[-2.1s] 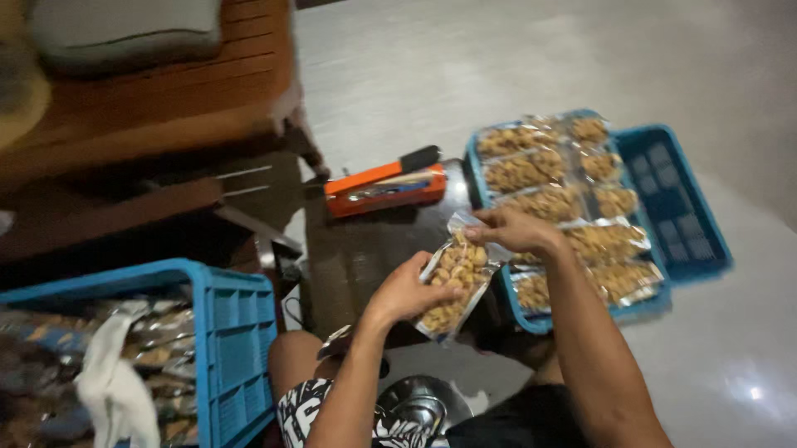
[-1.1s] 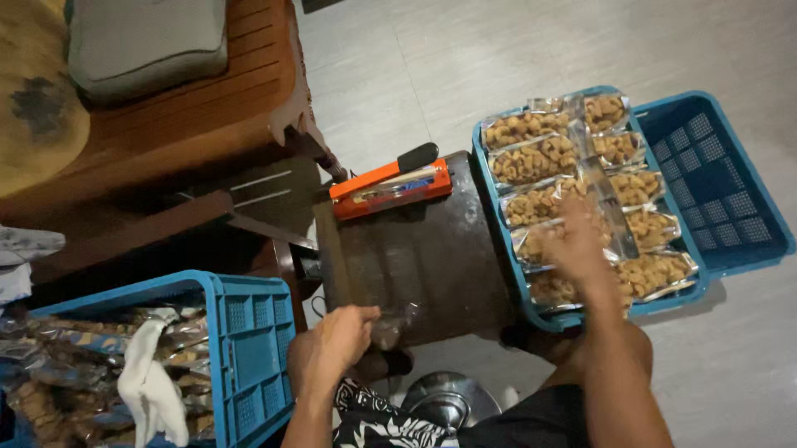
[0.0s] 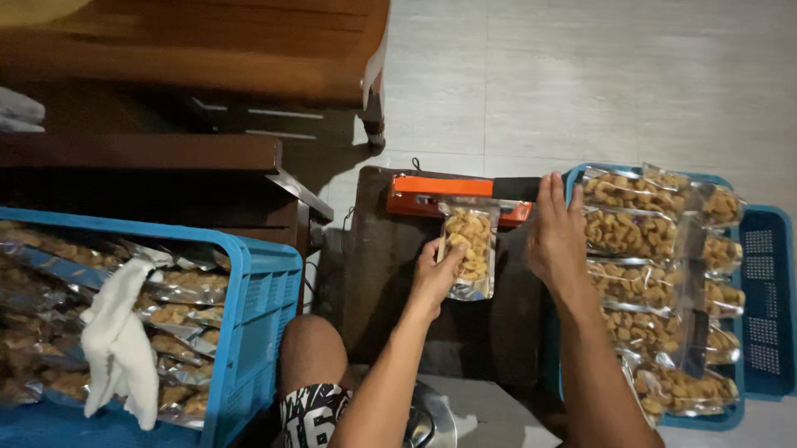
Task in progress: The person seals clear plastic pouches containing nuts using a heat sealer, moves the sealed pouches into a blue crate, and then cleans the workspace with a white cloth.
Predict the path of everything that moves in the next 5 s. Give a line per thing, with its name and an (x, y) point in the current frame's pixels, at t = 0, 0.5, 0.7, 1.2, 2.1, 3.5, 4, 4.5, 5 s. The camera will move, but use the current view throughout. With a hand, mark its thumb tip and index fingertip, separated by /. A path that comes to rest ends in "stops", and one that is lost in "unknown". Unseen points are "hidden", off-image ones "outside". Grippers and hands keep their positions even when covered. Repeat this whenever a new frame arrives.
clear pouch of nuts: (468, 249) (467, 247) (470, 246) (467, 247) (467, 251) (458, 336) (503, 340) (598, 358) (562, 378)
orange heat sealer: (458, 197) (456, 196) (457, 197) (458, 196) (463, 190) (476, 198) stops
left hand: (463, 246)/(454, 242) (459, 241)/(452, 238) (460, 243)/(451, 241) (458, 242)/(450, 239) (463, 250)/(451, 245) (449, 353)/(443, 325) (496, 397)/(485, 323) (567, 384)/(570, 328) (534, 393)/(533, 352)
right hand: (538, 215)/(548, 176) (533, 225)/(536, 182) (531, 228)/(535, 184) (529, 226)/(531, 182) (537, 224)/(545, 177) (496, 290)/(500, 277) (552, 316)/(549, 303) (650, 368)/(646, 358) (630, 392)/(636, 380)

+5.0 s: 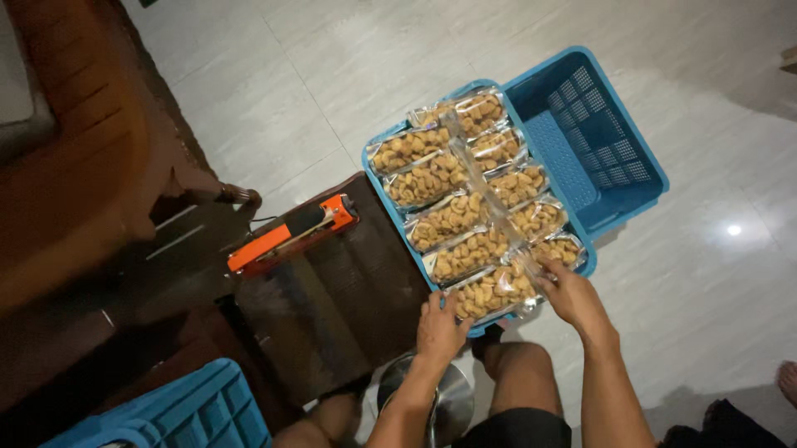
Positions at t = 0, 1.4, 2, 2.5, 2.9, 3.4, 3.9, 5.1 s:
clear pouch of nuts: (468, 255) (468, 255) (467, 290) (452, 308) (471, 330) (568, 358) (678, 335) outside
clear pouch of nuts: (492, 292) (474, 324) (458, 355) (452, 375) (478, 391) (589, 414) (706, 381) outside
blue crate with neat rows of nut pouches: (477, 205) (492, 219) (468, 245) (459, 263) (465, 270) (540, 291) (634, 263) outside
left hand: (470, 323)/(454, 290) (431, 170)/(422, 176) (417, 130)/(403, 129) (412, 138)/(398, 163) (416, 123)/(402, 167) (425, 134)/(415, 180) (500, 130)/(489, 175) outside/(789, 53)
right hand: (537, 276)/(540, 261) (538, 306)/(517, 314) (539, 326)/(524, 320) (546, 356)/(526, 345) (580, 360)/(556, 348) (707, 363)/(670, 347) outside/(790, 298) outside

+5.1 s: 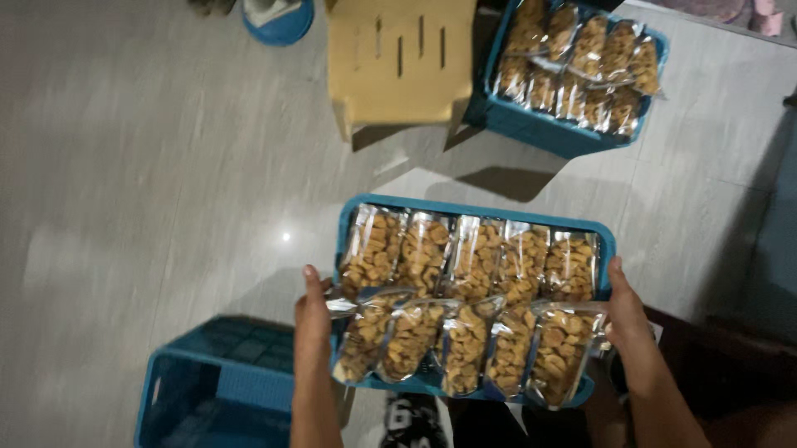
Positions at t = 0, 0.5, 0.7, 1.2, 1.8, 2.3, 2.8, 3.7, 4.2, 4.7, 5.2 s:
clear pouch of nuts: (511, 351) (522, 280) (519, 264) (517, 251) (503, 252) (503, 252) hidden hidden hidden hidden hidden
clear pouch of nuts: (560, 353) (562, 282) (558, 261) (554, 244) (532, 245) (532, 245) hidden hidden hidden hidden hidden
blue crate with neat rows of nut pouches: (471, 299) (491, 245) (491, 225) (494, 213) (477, 216) (477, 216) (477, 216) (477, 216) (477, 216) (477, 216) hidden
empty blue perforated crate: (224, 392) (224, 392) (224, 392) (224, 392) (224, 392) (224, 392) (224, 392) (224, 392) (298, 365) (296, 345) (254, 361)
left hand: (306, 269)/(331, 282) (381, 186)/(392, 205) (387, 168)/(397, 189) (408, 164)/(411, 177) (408, 152)/(406, 161) (391, 152)/(380, 146) (246, 328)/(231, 324) outside outside (253, 441)/(247, 441) outside
right hand: (615, 258)/(584, 262) (612, 200)/(586, 217) (607, 177)/(582, 189) (586, 157)/(571, 170) (586, 152)/(577, 169) (508, 141)/(503, 140) (356, 167)/(349, 157) (203, 334)/(206, 311) (218, 353)/(229, 328) (278, 330)/(276, 320) (202, 391)/(180, 377)

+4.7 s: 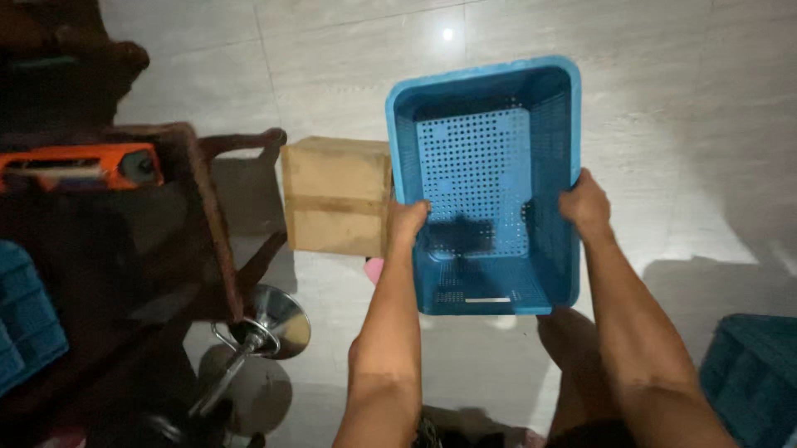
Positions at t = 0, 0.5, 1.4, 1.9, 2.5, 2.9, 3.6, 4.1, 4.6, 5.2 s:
empty blue perforated crate: (486, 189) (496, 203) (224, 312) (183, 305) (105, 356) stops
left hand: (426, 208)/(416, 198) (415, 264)/(417, 272) (237, 378)/(275, 379) (221, 358)/(260, 354) (88, 368)/(111, 368) outside outside/(17, 380) outside outside outside
right hand: (570, 195)/(576, 186) (623, 191)/(625, 141) (162, 238)/(154, 214) (104, 230)/(115, 219) (20, 361)/outside outside outside (4, 361)/outside (0, 331)/outside outside/(4, 325)

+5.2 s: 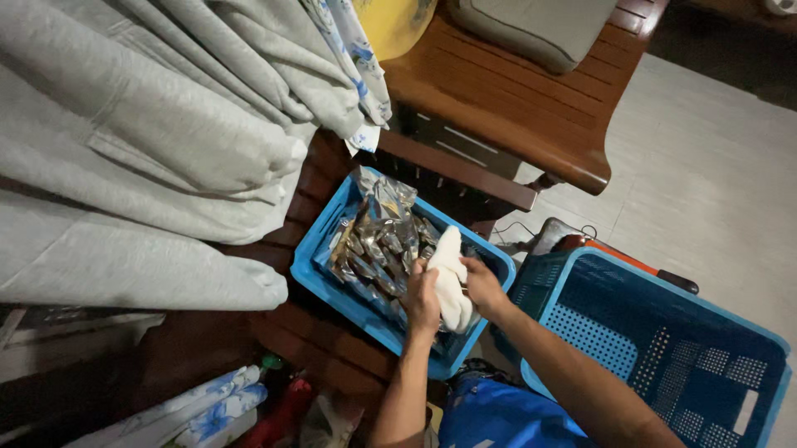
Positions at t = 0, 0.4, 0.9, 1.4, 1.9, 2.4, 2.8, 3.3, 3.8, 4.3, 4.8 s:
white cloth: (450, 279) (443, 264) (486, 293) (485, 287) (450, 244) (494, 276) (496, 277) (470, 278) (499, 293) (516, 309) (561, 302)
silvery pouch of nuts: hidden hidden hidden hidden hidden (342, 239) (337, 240) (449, 253) (480, 279) (508, 289) (496, 295)
left hand: (432, 270)/(437, 266) (430, 259)/(436, 244) (466, 262)/(463, 245) (438, 261)/(444, 249) (469, 268)/(467, 257) (398, 202)/(409, 187) (367, 220)/(365, 221) (446, 272)/(437, 272) (467, 281)/(460, 277) (479, 290)/(453, 249) (470, 303)/(442, 268)
right hand: (459, 271)/(453, 260) (464, 266)/(459, 272) (474, 267)/(464, 268) (486, 274)/(472, 269) (488, 284)/(482, 273) (497, 264)/(480, 253) (487, 271)/(470, 255) (446, 264)/(447, 232) (460, 302)/(458, 259) (484, 315)/(482, 256) (517, 315)/(485, 271)

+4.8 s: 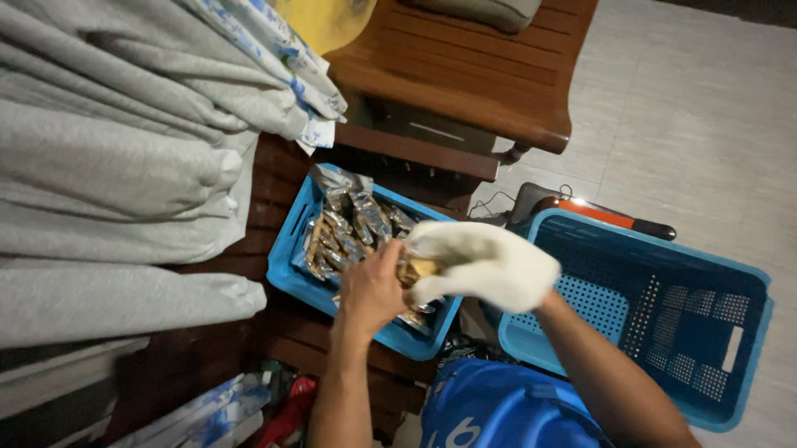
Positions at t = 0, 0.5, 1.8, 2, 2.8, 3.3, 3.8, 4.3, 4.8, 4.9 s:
white cloth: (486, 264) (500, 264) (494, 267) (499, 264) (477, 262) (488, 270) (497, 268) (655, 282) (731, 276) (730, 274)
silvery pouch of nuts: (420, 268) (424, 269) (427, 266) (429, 262) (423, 240) (442, 249) (451, 255) (538, 255) (521, 245) (520, 237)
left hand: (431, 281)/(400, 253) (411, 258)/(415, 248) (413, 247)/(417, 238) (416, 252)/(418, 244) (431, 241)/(422, 238) (438, 246)/(437, 244) (452, 260)/(448, 263) (517, 260)/(515, 260) (502, 236)/(508, 243) (505, 230)/(510, 234)
right hand: (426, 282)/(400, 247) (455, 262)/(445, 257) (446, 268)/(442, 251) (448, 262)/(438, 238) (433, 259)/(429, 244) (448, 267)/(452, 262) (457, 271)/(463, 260) (617, 270)/(604, 248) (666, 293)/(642, 262) (674, 299)/(646, 261)

